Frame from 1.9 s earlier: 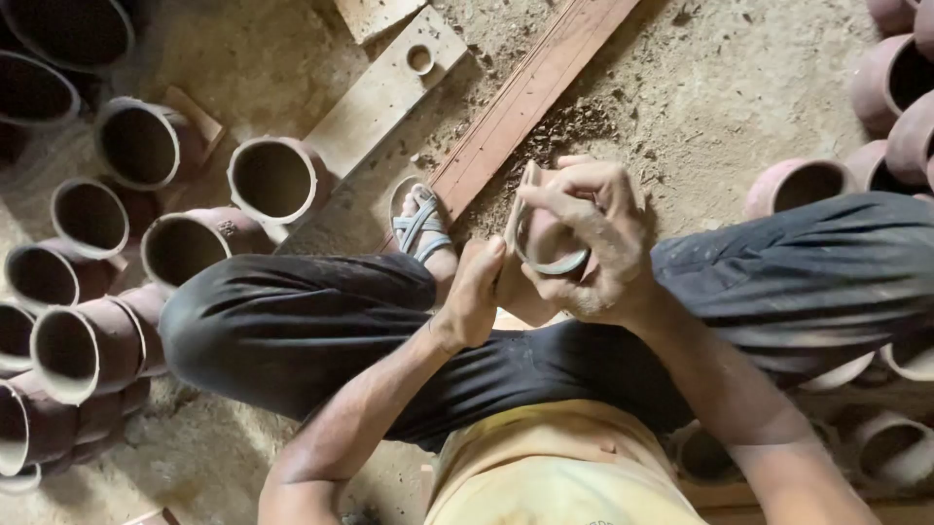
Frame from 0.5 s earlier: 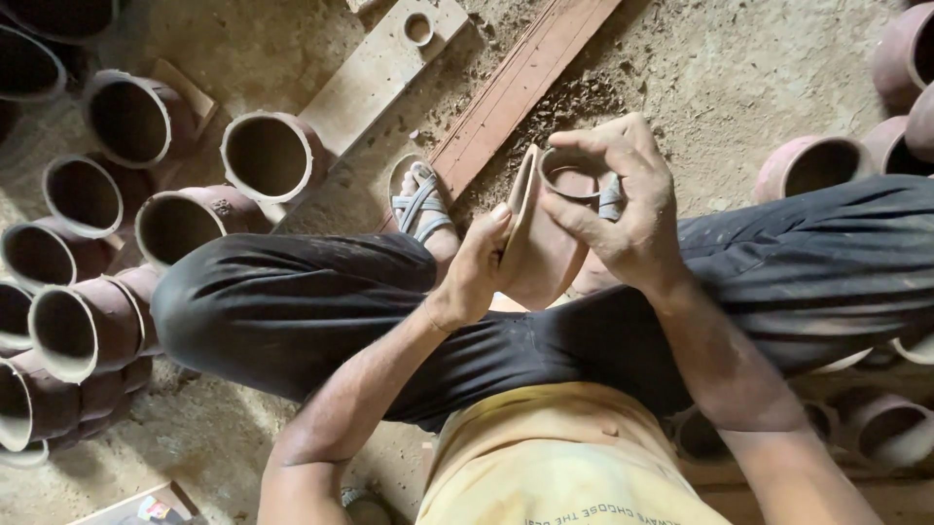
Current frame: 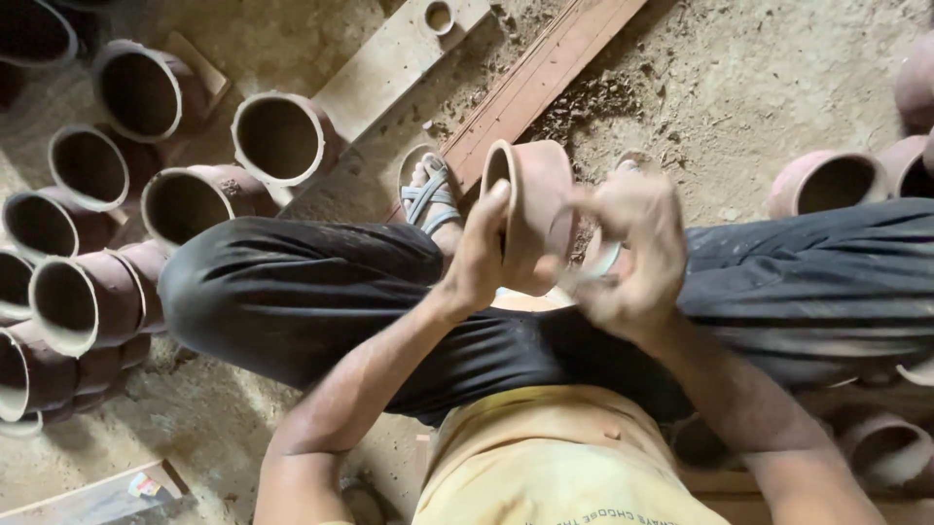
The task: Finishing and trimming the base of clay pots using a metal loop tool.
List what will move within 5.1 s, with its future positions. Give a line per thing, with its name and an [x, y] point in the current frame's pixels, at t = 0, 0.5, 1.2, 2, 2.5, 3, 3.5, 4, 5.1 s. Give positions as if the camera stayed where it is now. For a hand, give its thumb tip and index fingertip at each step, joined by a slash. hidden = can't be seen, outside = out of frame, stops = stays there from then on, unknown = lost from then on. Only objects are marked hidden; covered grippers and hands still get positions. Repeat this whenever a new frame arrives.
metal ring trimming tool: [595, 251] [529, 304] [546, 261] [577, 284] [570, 247] [562, 208] [538, 317] [555, 270] [572, 286]
reddish clay pot: [531, 216] [516, 210] [523, 217] [503, 198] [577, 234] [532, 215] [506, 189] [525, 209] [537, 200]
left hand: [504, 188]/[559, 185] [466, 151]/[531, 161] [494, 171]/[532, 181] [454, 149]/[501, 147] [567, 286]/[565, 294] [515, 180]/[564, 193] [426, 126]/[484, 144] [467, 136]/[531, 174] [466, 115]/[530, 149]
right hand: [542, 272]/[581, 201] [507, 314]/[519, 274] [520, 283]/[539, 222] [529, 297]/[547, 256] [645, 140]/[616, 116] [517, 247]/[564, 167] [515, 319]/[530, 292] [530, 283]/[545, 226] [532, 295]/[565, 246]

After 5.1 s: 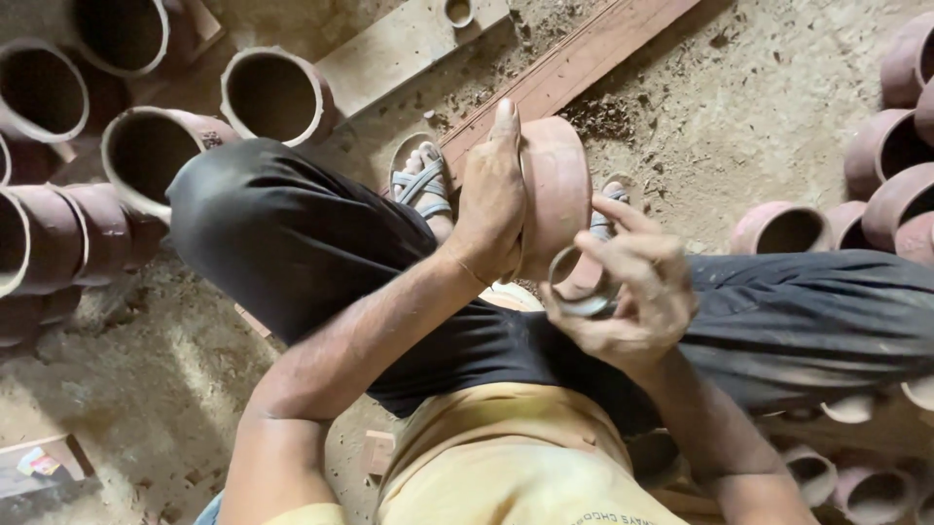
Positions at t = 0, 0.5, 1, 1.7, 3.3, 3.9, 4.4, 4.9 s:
metal ring trimming tool: [582, 280] [549, 307] [573, 239] hidden hidden hidden [730, 245] [519, 150]
reddish clay pot: [549, 197] [537, 182] [565, 210] [582, 203] [803, 285] [788, 297] hidden hidden
left hand: [495, 101]/[549, 146] [473, 82]/[535, 140] [534, 130]/[587, 160] [625, 292]/[616, 254] unknown
right hand: [538, 286]/[585, 238] [516, 310]/[549, 278] [530, 259]/[566, 194] [678, 172]/[628, 156] [755, 293]/[764, 297] [766, 310]/[742, 309] [780, 235]/[744, 227] [509, 163]/[503, 111]

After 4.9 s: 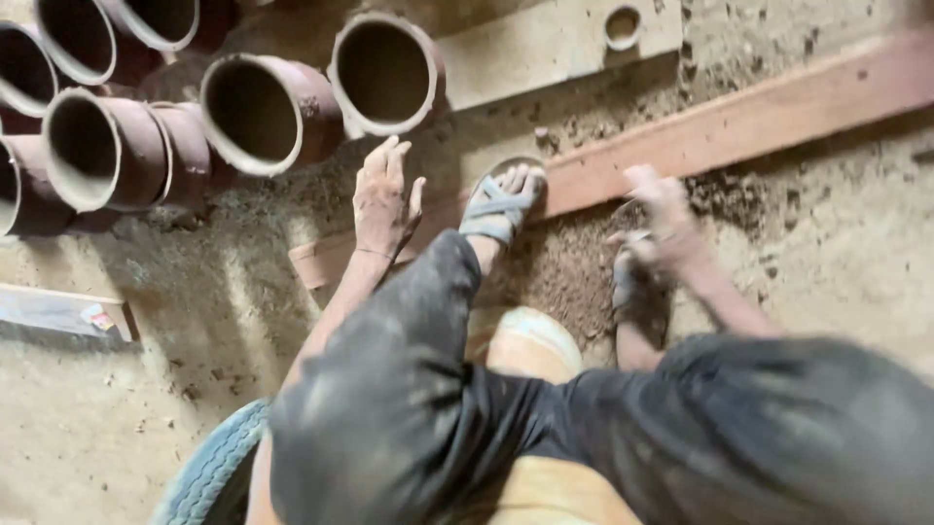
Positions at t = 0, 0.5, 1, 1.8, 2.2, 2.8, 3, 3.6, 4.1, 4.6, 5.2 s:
metal ring trimming tool: [636, 226] [708, 147] [710, 201] [757, 175] [771, 174] [774, 188] [733, 143] [749, 180] [715, 152] [721, 190] [721, 195]
reddish clay pot with cracked base: [387, 76] [389, 69] [479, 73] [661, 197] [663, 180] [646, 191] [654, 188] [653, 184] [656, 185] [653, 186] [663, 188]
left hand: [426, 186]/[408, 143] [401, 131]/[408, 109] [458, 130]/[457, 135] [595, 217]/[605, 219] [584, 195]/[605, 193] [607, 164]/[634, 128] [622, 155]/[652, 115] [618, 168]/[646, 119] [621, 169]/[653, 119] [625, 162]/[648, 123] [613, 173]/[637, 132]
right hand: [619, 233]/[637, 180] [678, 131]/[716, 128] [694, 187]/[711, 174] [786, 172]/[741, 165] [788, 167]/[756, 155] [777, 181]/[767, 177] [704, 152]/[721, 122] [732, 186]/[728, 163] [690, 164]/[707, 129] [704, 198]/[728, 173] [703, 207]/[729, 180]

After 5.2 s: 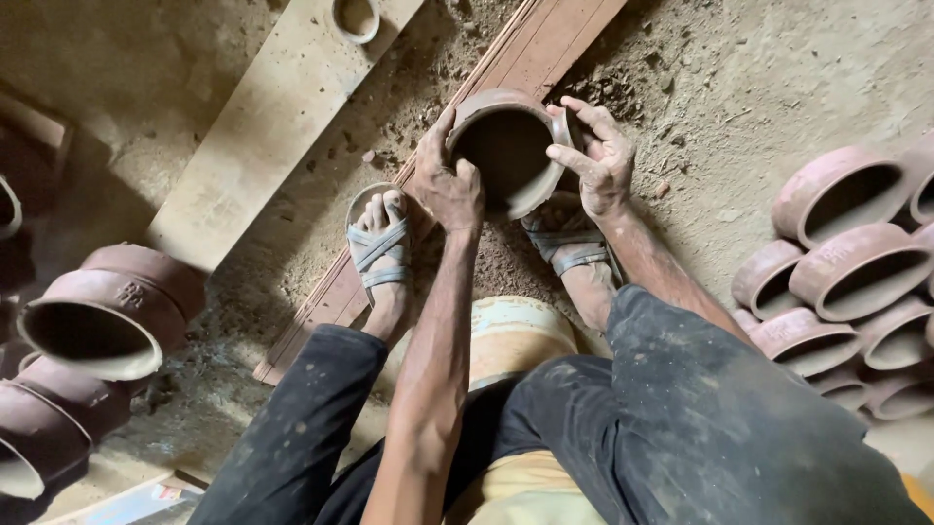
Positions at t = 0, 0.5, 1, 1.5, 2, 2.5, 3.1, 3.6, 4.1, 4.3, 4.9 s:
metal ring trimming tool: [565, 128] [585, 117] [587, 121] [582, 120] [642, 94] [600, 86] [597, 105] [584, 74] [559, 59] stops
reddish clay pot with cracked base: [506, 153] [501, 152] [502, 151] [502, 152] [584, 145] [605, 167] [515, 138] [501, 129] [509, 122] stops
left hand: [451, 167]/[444, 114] [419, 167]/[417, 135] [398, 172]/[431, 144] [419, 165]/[435, 143] [537, 188]/[521, 156] [597, 241]/[585, 205] [437, 142]/[457, 130] [423, 151]/[428, 135] [476, 87]/[484, 45] [466, 96]/[478, 52] [470, 100]/[481, 52]
right hand: [553, 154]/[566, 105] [590, 123]/[591, 98] [595, 123]/[591, 99] [586, 124]/[582, 105] [659, 105]/[599, 100] [621, 118]/[584, 115] [597, 104]/[585, 101] [587, 85]/[587, 55] [541, 85]/[537, 44] [554, 79]/[539, 50] [558, 79]/[541, 54]

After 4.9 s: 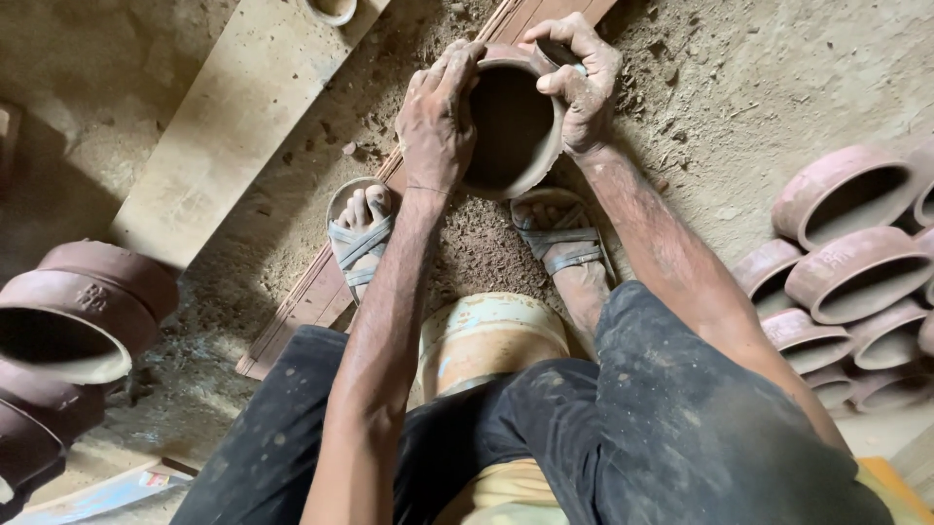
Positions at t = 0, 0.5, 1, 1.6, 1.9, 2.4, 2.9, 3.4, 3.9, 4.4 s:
metal ring trimming tool: [560, 60] [595, 32] [568, 58] [555, 50] [552, 45] [554, 53] [615, 43] [549, 63] [592, 71] [575, 91]
reddish clay pot with cracked base: [501, 122] [506, 109] [507, 108] [509, 108] [512, 106] [508, 110] [513, 108] [512, 117] [506, 117] [501, 118]
left hand: [457, 94]/[468, 42] [456, 93]/[469, 34] [456, 95]/[471, 35] [455, 88]/[471, 35] [459, 82]/[474, 33] [456, 84]/[473, 37] [462, 85]/[465, 30] [461, 89]/[452, 46] [435, 112]/[429, 67] [454, 99]/[451, 46]
right hand: [553, 76]/[534, 47] [606, 36]/[603, 7] [553, 65]/[548, 43] [559, 55]/[550, 34] [571, 40]/[546, 31] [557, 53]/[548, 39] [586, 51]/[626, 4] [527, 91]/[525, 31] [587, 78]/[592, 42] [547, 105]/[557, 53]

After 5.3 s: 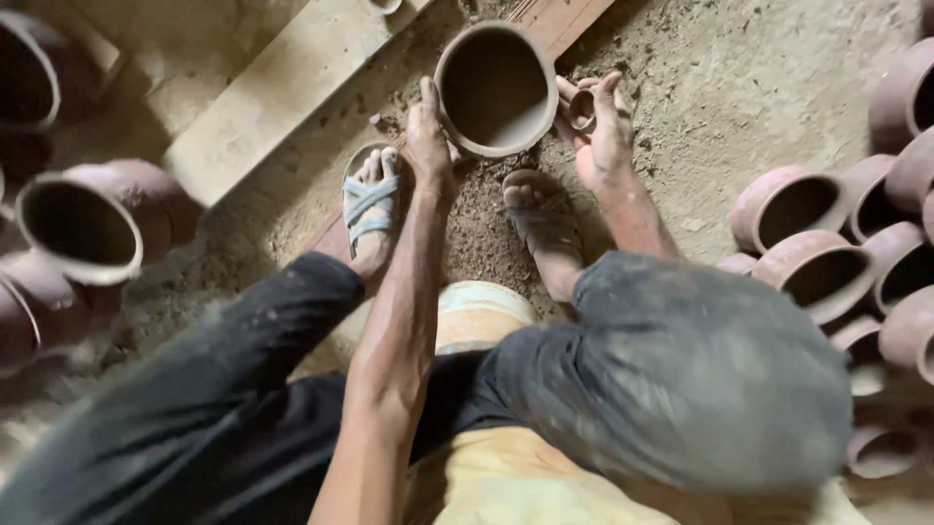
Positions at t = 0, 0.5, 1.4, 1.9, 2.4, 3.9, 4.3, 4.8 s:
metal ring trimming tool: [585, 109] [522, 125] [605, 217] [533, 250] [514, 256] [547, 40] [508, 18] [548, 34]
reddish clay pot with cracked base: [496, 90] [249, 292] [270, 422] [254, 475] [263, 461] hidden hidden hidden
reddish clay pot with rough patch: [88, 225] [88, 225] hidden hidden [143, 242] [485, 75] [481, 86] [495, 92]
left hand: [427, 85]/[441, 108] [191, 254]/[166, 233] [283, 423]/[293, 424] [279, 415]/[254, 432] [186, 212]/[146, 210] [493, 139]/[486, 109] [447, 60]/[435, 29] [455, 73]/[458, 40]
right hand: [617, 75]/[585, 84] [628, 92]/[589, 110] [570, 202]/[574, 207] [536, 255]/[512, 237] [518, 257]/[502, 238] [543, 45]/[547, 16] [493, 42]/[487, 9] [543, 43]/[547, 17]

